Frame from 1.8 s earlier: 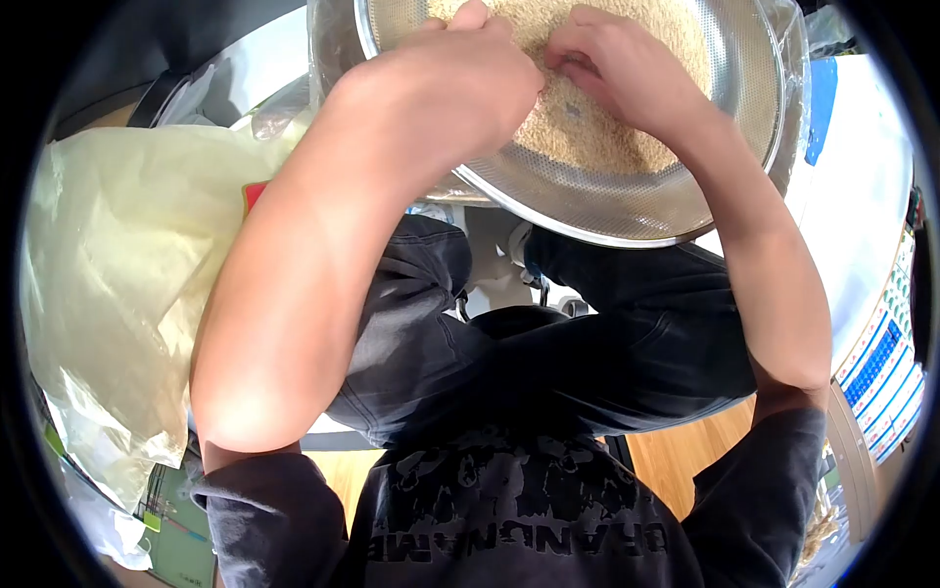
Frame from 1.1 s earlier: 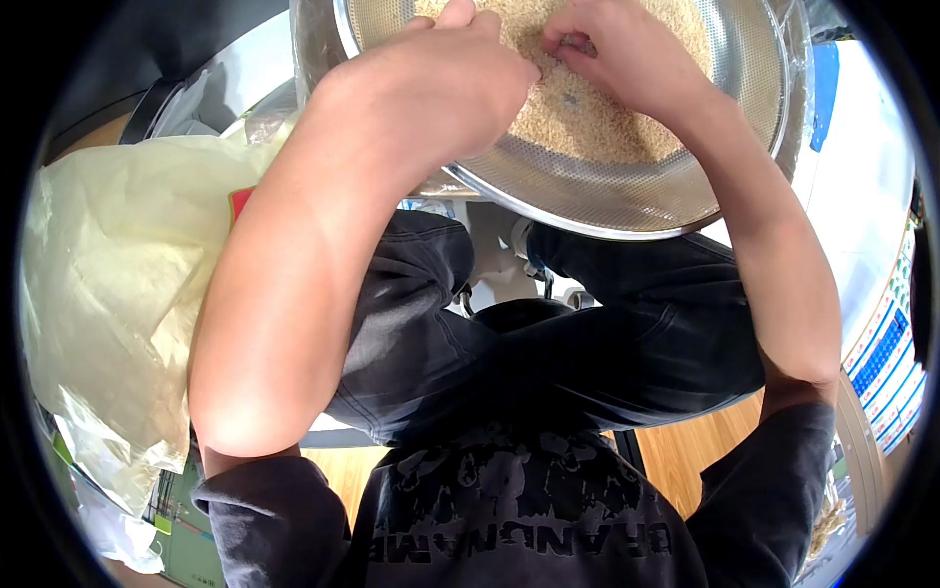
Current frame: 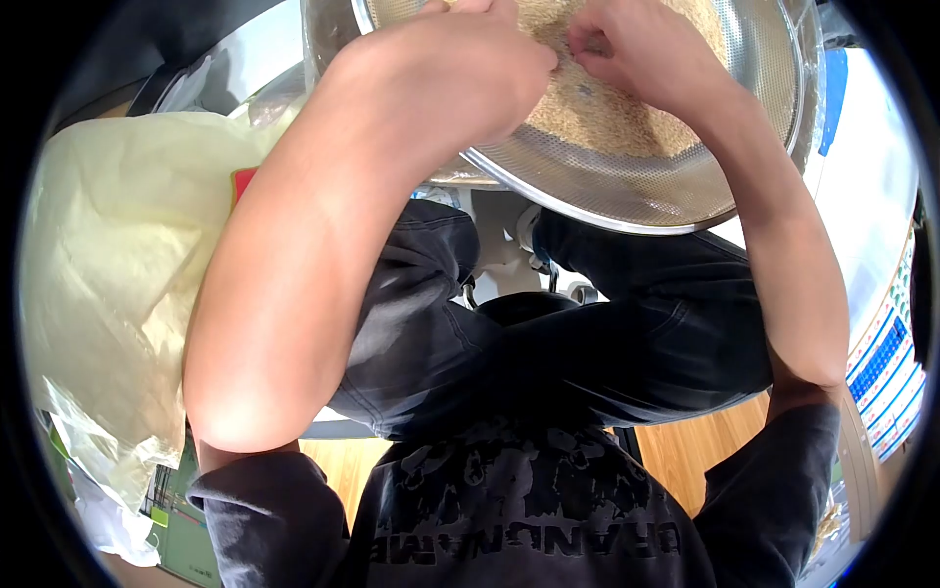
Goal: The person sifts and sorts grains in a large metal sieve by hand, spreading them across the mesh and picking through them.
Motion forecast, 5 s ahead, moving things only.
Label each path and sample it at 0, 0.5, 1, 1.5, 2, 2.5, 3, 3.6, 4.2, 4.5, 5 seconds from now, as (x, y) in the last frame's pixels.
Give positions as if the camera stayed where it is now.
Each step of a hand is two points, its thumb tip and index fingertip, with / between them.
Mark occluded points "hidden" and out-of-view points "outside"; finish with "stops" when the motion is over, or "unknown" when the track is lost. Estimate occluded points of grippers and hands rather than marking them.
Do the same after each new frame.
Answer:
pile of pale grains: (577, 63) (574, 64) (586, 59) (583, 42) (595, 19) (601, 33) (596, 13) (581, 22) (579, 26) (594, 41) (594, 41)
left hand: (518, 79)/(531, 73) (519, 84)/(526, 79) (496, 67)/(508, 52) (503, 53)/(522, 39) (546, 24)/(576, 13) (524, 39)/(558, 20) (505, 60)/(547, 33) (521, 113)/(539, 90) (512, 111)/(528, 87) (492, 89)/(523, 69) (478, 45)/(491, 35)
right hand: (597, 60)/(594, 51) (597, 62)/(599, 54) (588, 57)/(590, 50) (630, 35)/(632, 28) (812, 180)/(799, 180) (603, 362)/(609, 344) (657, 62)/(653, 58) (615, 36)/(615, 29) (602, 34)/(614, 27) (630, 22)/(630, 15) (661, 325)/(621, 328)

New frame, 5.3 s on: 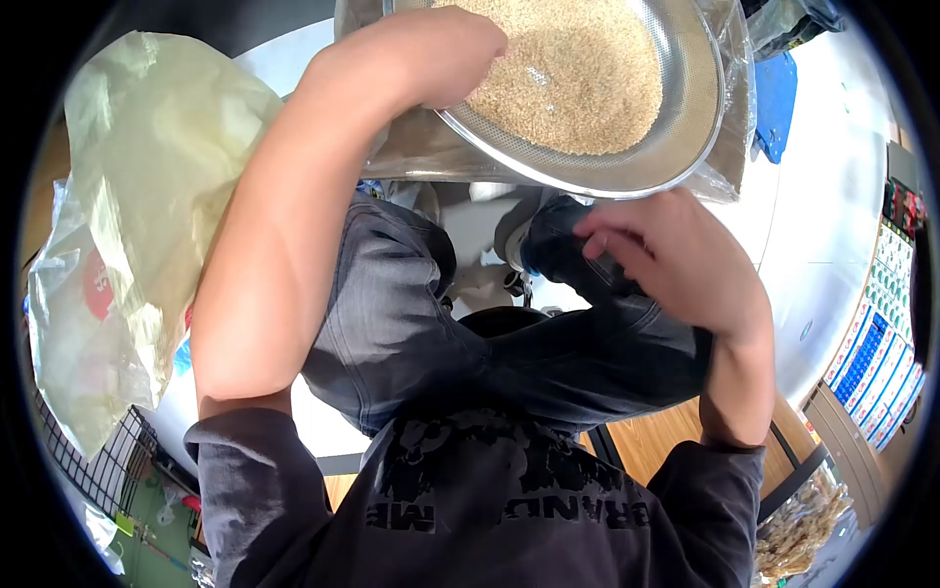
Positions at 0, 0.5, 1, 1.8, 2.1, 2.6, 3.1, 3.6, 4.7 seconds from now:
left hand: (458, 67)/(474, 64) (454, 92)/(482, 82) (474, 92)/(495, 88) (438, 55)/(476, 35) (444, 60)/(469, 49) (478, 28)/(471, 41) (479, 24)/(475, 40) (482, 31)/(480, 48) (489, 25)/(486, 44)
right hand: (608, 230)/(588, 225) (588, 144)/(550, 125) (579, 144)/(546, 136) (614, 109)/(596, 103) (564, 85)/(550, 72) (511, 65)/(507, 57) (510, 66)/(509, 58) (517, 69)/(512, 59) (519, 56)/(521, 56)

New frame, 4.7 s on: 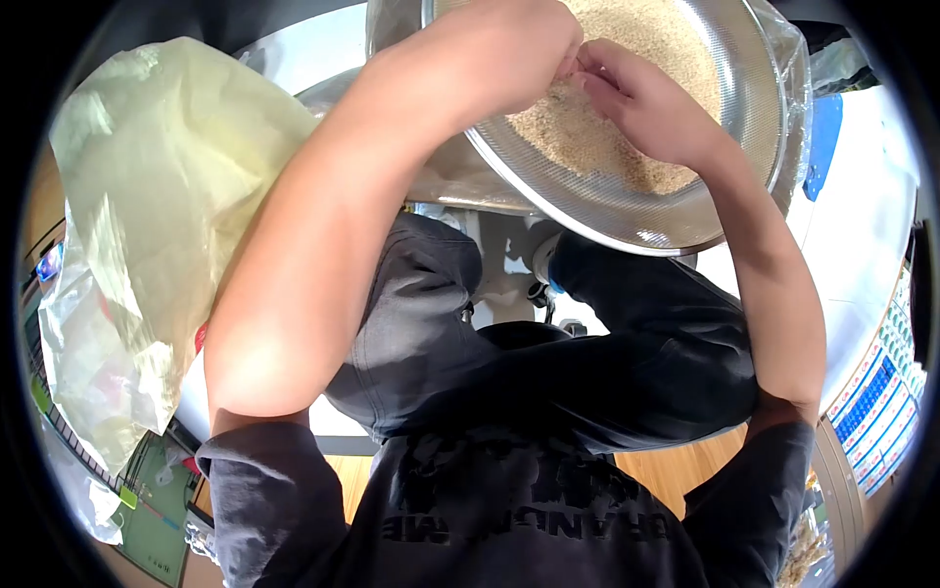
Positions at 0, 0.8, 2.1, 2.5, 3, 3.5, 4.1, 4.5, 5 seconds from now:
large round metal sieve: (604, 91) (604, 91) (604, 91) (609, 62) (593, 82) stops
pile of pale grains: (605, 91) (642, 65) (624, 68) (624, 69) (613, 62) (599, 74) (596, 75) stops
left hand: (546, 47)/(539, 66) (602, 72)/(608, 58) (622, 98)/(632, 84) (528, 113)/(541, 101) (580, 155)/(610, 115) (584, 121)/(608, 82) (578, 120)/(602, 83) stops
right hand: (573, 79)/(574, 77) (797, 170)/(789, 176) (763, 166)/(766, 133) (757, 139)/(767, 109) (663, 94)/(647, 79) (644, 76)/(640, 67) (635, 75)/(632, 65) stops

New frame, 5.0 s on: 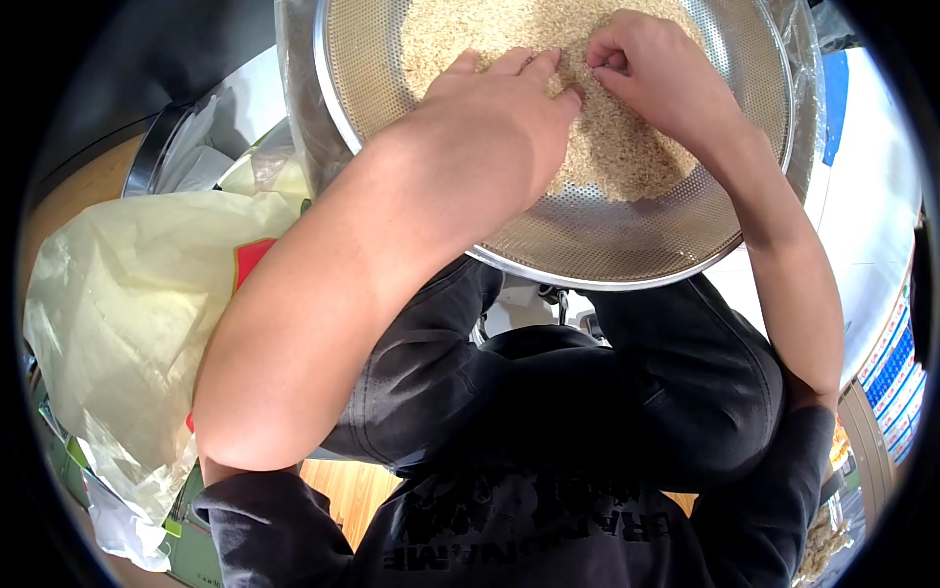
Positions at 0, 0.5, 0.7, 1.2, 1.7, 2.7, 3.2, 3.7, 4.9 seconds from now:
pile of pale grains: (552, 81) (563, 77) (569, 74) (580, 70) (571, 69) (564, 78) (563, 79) (560, 73) (561, 62)
left hand: (539, 133)/(562, 85) (542, 128)/(563, 86) (543, 111)/(546, 90) (623, 83)/(651, 68) (553, 65)/(574, 58) (489, 83)/(540, 66) (435, 124)/(481, 104) (470, 203)/(483, 175) (588, 217)/(560, 154)
right hand: (605, 64)/(603, 53) (655, 76)/(656, 67) (764, 112)/(768, 108) (832, 163)/(823, 150) (753, 129)/(738, 105) (646, 141)/(597, 100) (638, 182)/(585, 116) (650, 241)/(613, 198) (635, 212)/(603, 144)

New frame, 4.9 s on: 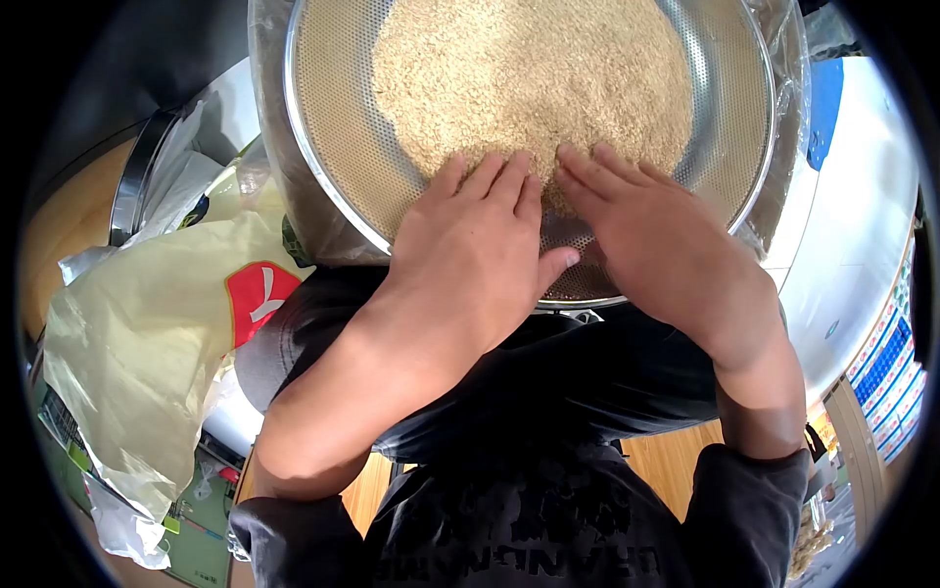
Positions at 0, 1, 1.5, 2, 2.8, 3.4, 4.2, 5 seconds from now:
pile of pale grains: (532, 84) (521, 85) (522, 87) (519, 92) (521, 97) stops
left hand: (552, 242)/(528, 178) (545, 233)/(507, 175) (515, 195)/(468, 137) (564, 219)/(528, 158) (548, 196)/(532, 141) (556, 202)/(534, 156) (551, 206)/(523, 163) (554, 226)/(554, 159)
right hand: (602, 233)/(573, 166) (585, 169)/(530, 116) (605, 141)/(560, 83) (583, 107)/(551, 78) (566, 98)/(557, 86) (557, 104)/(552, 88) (577, 121)/(569, 112) (615, 152)/(608, 148)

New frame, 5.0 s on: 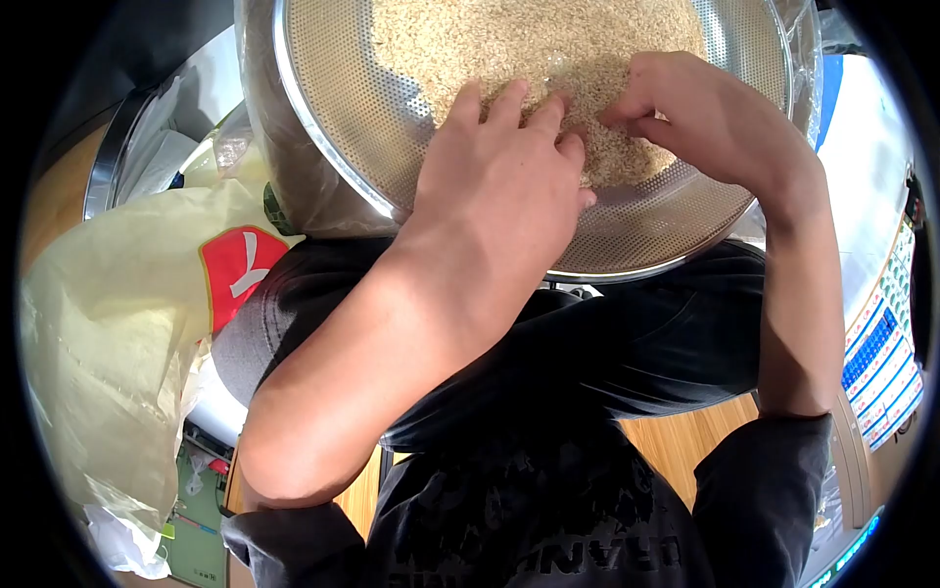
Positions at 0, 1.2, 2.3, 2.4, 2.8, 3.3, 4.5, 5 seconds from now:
left hand: (572, 192)/(572, 120) (527, 199)/(560, 135) (557, 184)/(591, 141) (557, 187)/(593, 143) (557, 176)/(579, 122) (587, 176)/(589, 118) (615, 240)/(563, 181) (618, 295)/(580, 208)
right hand: (635, 118)/(626, 114) (635, 114)/(587, 82) (648, 98)/(624, 92) (648, 89)/(623, 82) (665, 97)/(641, 88) (664, 86)/(618, 61) (669, 152)/(614, 122) (643, 156)/(587, 131)

